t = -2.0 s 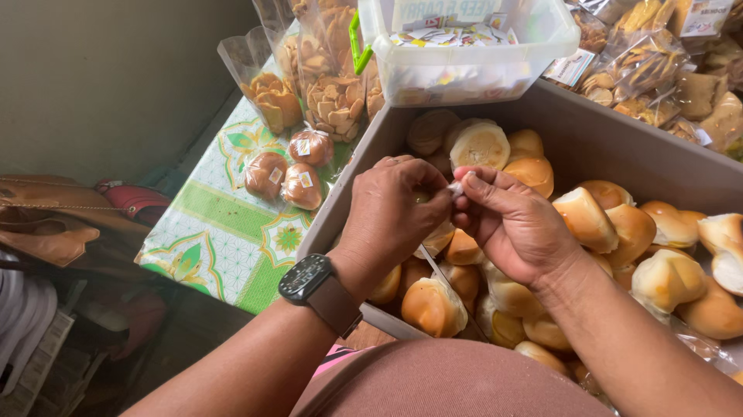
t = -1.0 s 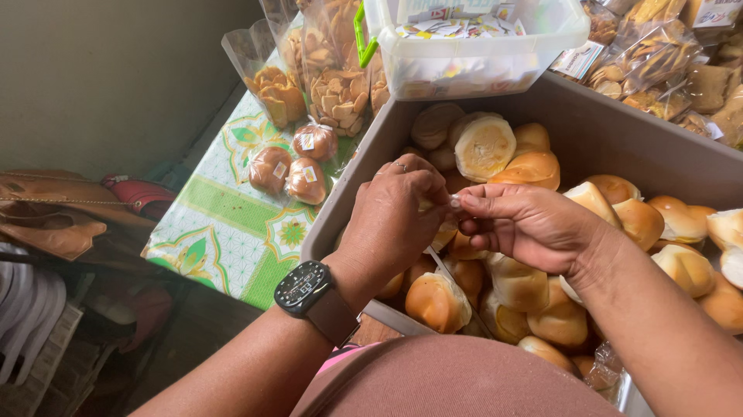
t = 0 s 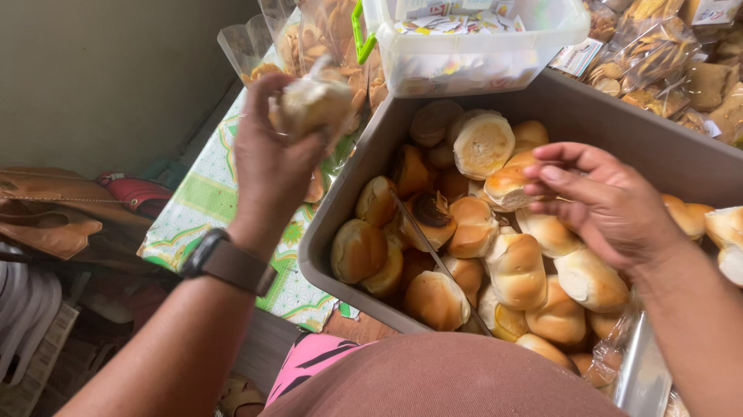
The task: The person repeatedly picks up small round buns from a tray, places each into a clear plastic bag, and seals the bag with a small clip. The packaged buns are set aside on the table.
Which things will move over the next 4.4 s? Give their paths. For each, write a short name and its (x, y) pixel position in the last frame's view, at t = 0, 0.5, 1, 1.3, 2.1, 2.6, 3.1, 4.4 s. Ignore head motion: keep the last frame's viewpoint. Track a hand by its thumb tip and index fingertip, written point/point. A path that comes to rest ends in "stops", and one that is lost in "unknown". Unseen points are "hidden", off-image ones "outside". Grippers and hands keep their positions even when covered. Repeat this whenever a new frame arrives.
bun wrapped in clear plastic: (311, 107) (332, 146) (335, 145) (337, 144) (327, 168) stops
clear plastic bag: hidden hidden (640, 366) (667, 360) (555, 175) (510, 186) (454, 212) (404, 179)
left hand: (323, 136)/(296, 89) (325, 165)/(285, 119) (336, 159)/(325, 130) (358, 143)/(348, 119) (499, 172)/(491, 160) (507, 142)/(474, 120) (470, 200)/(443, 177) (375, 152)/(362, 147)
right hand: (549, 171)/(537, 156) (671, 326)/(677, 319) (669, 355)/(693, 364) (694, 332)/(704, 338) (646, 112)/(611, 102) (564, 138)/(544, 136) (479, 185)/(464, 186) (689, 166)/(716, 147)

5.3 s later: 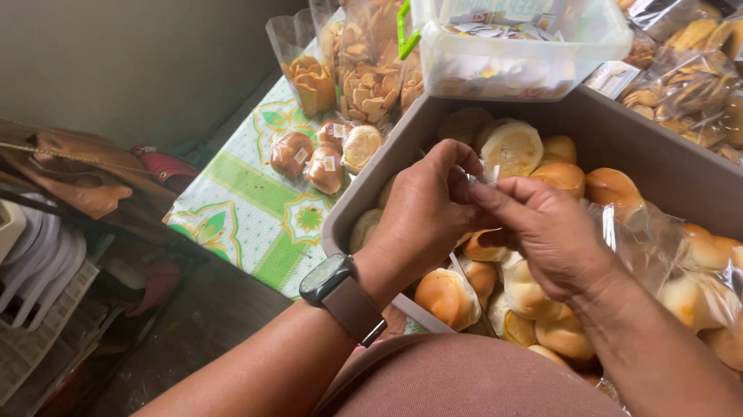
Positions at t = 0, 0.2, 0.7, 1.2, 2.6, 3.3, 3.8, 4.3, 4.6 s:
golden bun: (553, 182) (553, 182) (549, 196) (597, 171) (531, 112) (449, 192) (437, 184) (457, 179) (466, 178)
clear plastic bag: (476, 203) (485, 229) (481, 178) (461, 184) (485, 216) (446, 240) (440, 234) (447, 237) (434, 220)
left hand: (490, 211)/(469, 179) (456, 206)/(467, 202) (450, 174)/(454, 169) (417, 182)/(443, 157) (466, 189)/(472, 175) (421, 204)/(438, 153) (443, 204)/(428, 141) (443, 199)/(441, 156) (443, 188)/(450, 127)
right hand: (482, 188)/(467, 197) (512, 212)/(516, 220) (556, 181)/(601, 196) (629, 155)/(603, 154) (546, 139)/(589, 101) (449, 236)/(448, 178) (436, 214)/(443, 162) (448, 193)/(471, 164) (452, 192)/(462, 157)

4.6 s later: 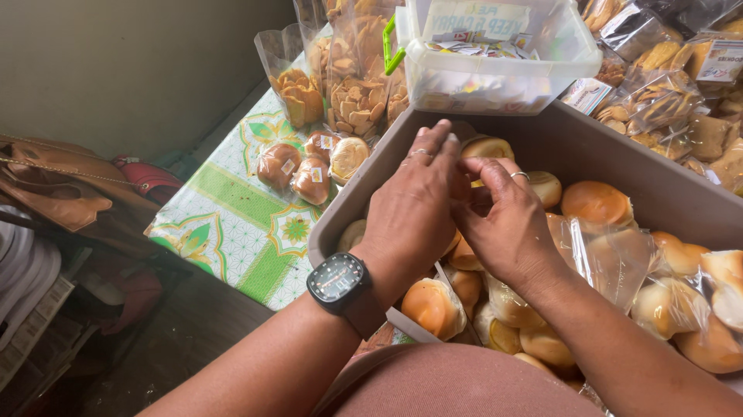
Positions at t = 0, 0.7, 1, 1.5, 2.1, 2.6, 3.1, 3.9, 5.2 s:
golden bun: (467, 188) (420, 183) (408, 192) (391, 200) (445, 213) (439, 192) (443, 206) (448, 199) (426, 208)
clear plastic bag: (432, 229) (401, 189) (411, 190) (392, 197) (446, 213) (468, 173) (469, 172) (469, 171) (433, 202)
small white paper label: hidden hidden hidden hidden hidden hidden (481, 39) (512, 38) hidden
left hand: (443, 198)/(450, 139) (453, 203)/(481, 150) (499, 253)/(542, 195) (503, 239)/(550, 181) (398, 196)/(428, 166) (423, 198)/(448, 138) (426, 192)/(454, 138) (432, 196)/(460, 141) (416, 166)/(445, 160)
right hand: (450, 202)/(461, 168) (461, 190)/(436, 180) (468, 192)/(478, 159) (463, 220)/(455, 194) (462, 207)/(449, 166) (474, 36)/(479, 36) (518, 17)/(506, 27) (521, 37)/(514, 22) (461, 192)/(480, 188)

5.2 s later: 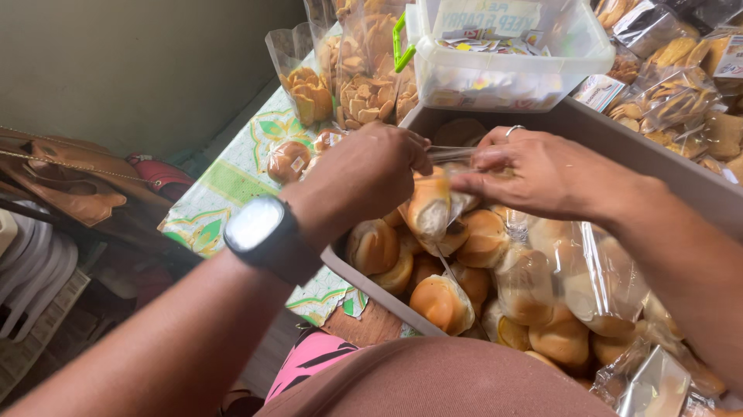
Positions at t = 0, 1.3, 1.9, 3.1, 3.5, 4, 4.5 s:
golden bun: (427, 205) (474, 174) (478, 233) hidden (427, 285) (434, 259) (442, 251)
clear plastic bag: (434, 199) (468, 167) (480, 218) hidden (430, 282) (436, 253) (442, 246)
left hand: (416, 163)/(446, 156) (440, 86)/(462, 68) (478, 193)/(491, 161) (466, 213)/(488, 188) (466, 269)/(455, 251) (426, 228)/(419, 233) (429, 206)/(433, 217)
right hand: (463, 188)/(483, 185) (528, 100)/(497, 94) (513, 162)/(495, 157) (487, 220)/(465, 221) (483, 240)/(459, 253) (470, 226)/(463, 229) (490, 207)/(476, 215)

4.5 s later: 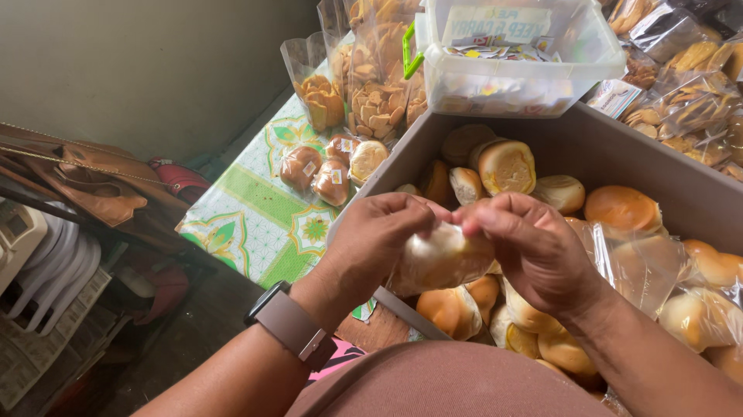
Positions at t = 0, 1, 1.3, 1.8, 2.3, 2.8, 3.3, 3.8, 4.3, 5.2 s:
golden bun: (443, 257) hidden hidden hidden hidden hidden (402, 193) (325, 178) (315, 225) (315, 225)
clear plastic bag: (443, 253) hidden hidden hidden (437, 236) (447, 246) (404, 188) (325, 176) (315, 225) (315, 225)
clear plastic bag: (633, 266) (633, 266) (633, 266) (633, 266) (633, 266) (633, 266) (633, 266) (584, 274) (610, 263) (673, 189)
left hand: (432, 213)/(436, 224) (432, 198)/(429, 171) (445, 205)/(444, 189) (437, 239)/(432, 221) (436, 249)/(431, 246) (448, 256)/(431, 261) (410, 218)/(394, 169) (348, 173)/(316, 132) (270, 231)/(233, 217) (304, 160)/(289, 145)
right hand: (491, 214)/(478, 222) (451, 217)/(444, 209) (461, 205)/(453, 200) (443, 247)/(432, 243) (454, 237)/(440, 246) (455, 239)/(458, 234) (529, 199)/(518, 188) (562, 245)/(570, 239) (640, 244)/(654, 237) (696, 153)/(680, 148)

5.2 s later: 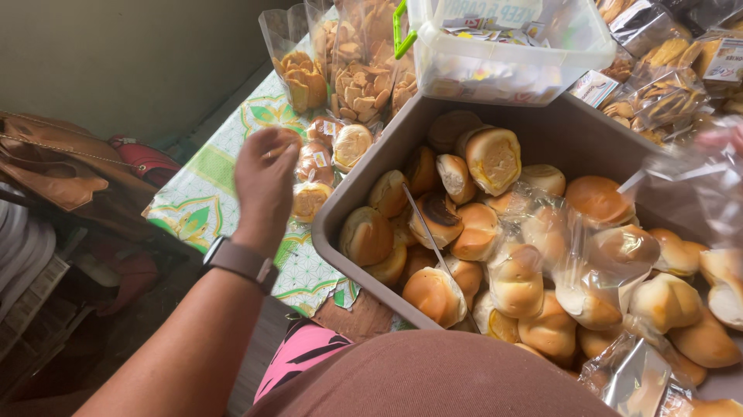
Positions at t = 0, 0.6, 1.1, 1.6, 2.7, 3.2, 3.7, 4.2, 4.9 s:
clear plastic bag: (691, 180) (559, 164) (625, 141) (615, 149) (466, 215) (453, 216) (439, 184) (452, 174) (481, 193)
golden bun: (511, 204) (511, 204) hidden hidden hidden hidden (502, 183) (545, 114) (480, 171)
left hand: (296, 143)/(279, 127) (428, 102)/(433, 89) (513, 175)/(525, 194) (515, 186)/(523, 203) (483, 224)/(456, 185) (401, 205)/(437, 182) (389, 177)/(411, 138) (410, 171)/(425, 134) (450, 188)/(464, 128)
right hand: (693, 145)/(678, 139) (583, 92)/(567, 90) (656, 75)/(637, 68) (633, 91)/(633, 83) (478, 208)/(467, 208) (500, 190)/(494, 189) (526, 128)/(515, 169) (583, 119)/(554, 96) (465, 206)/(491, 165)

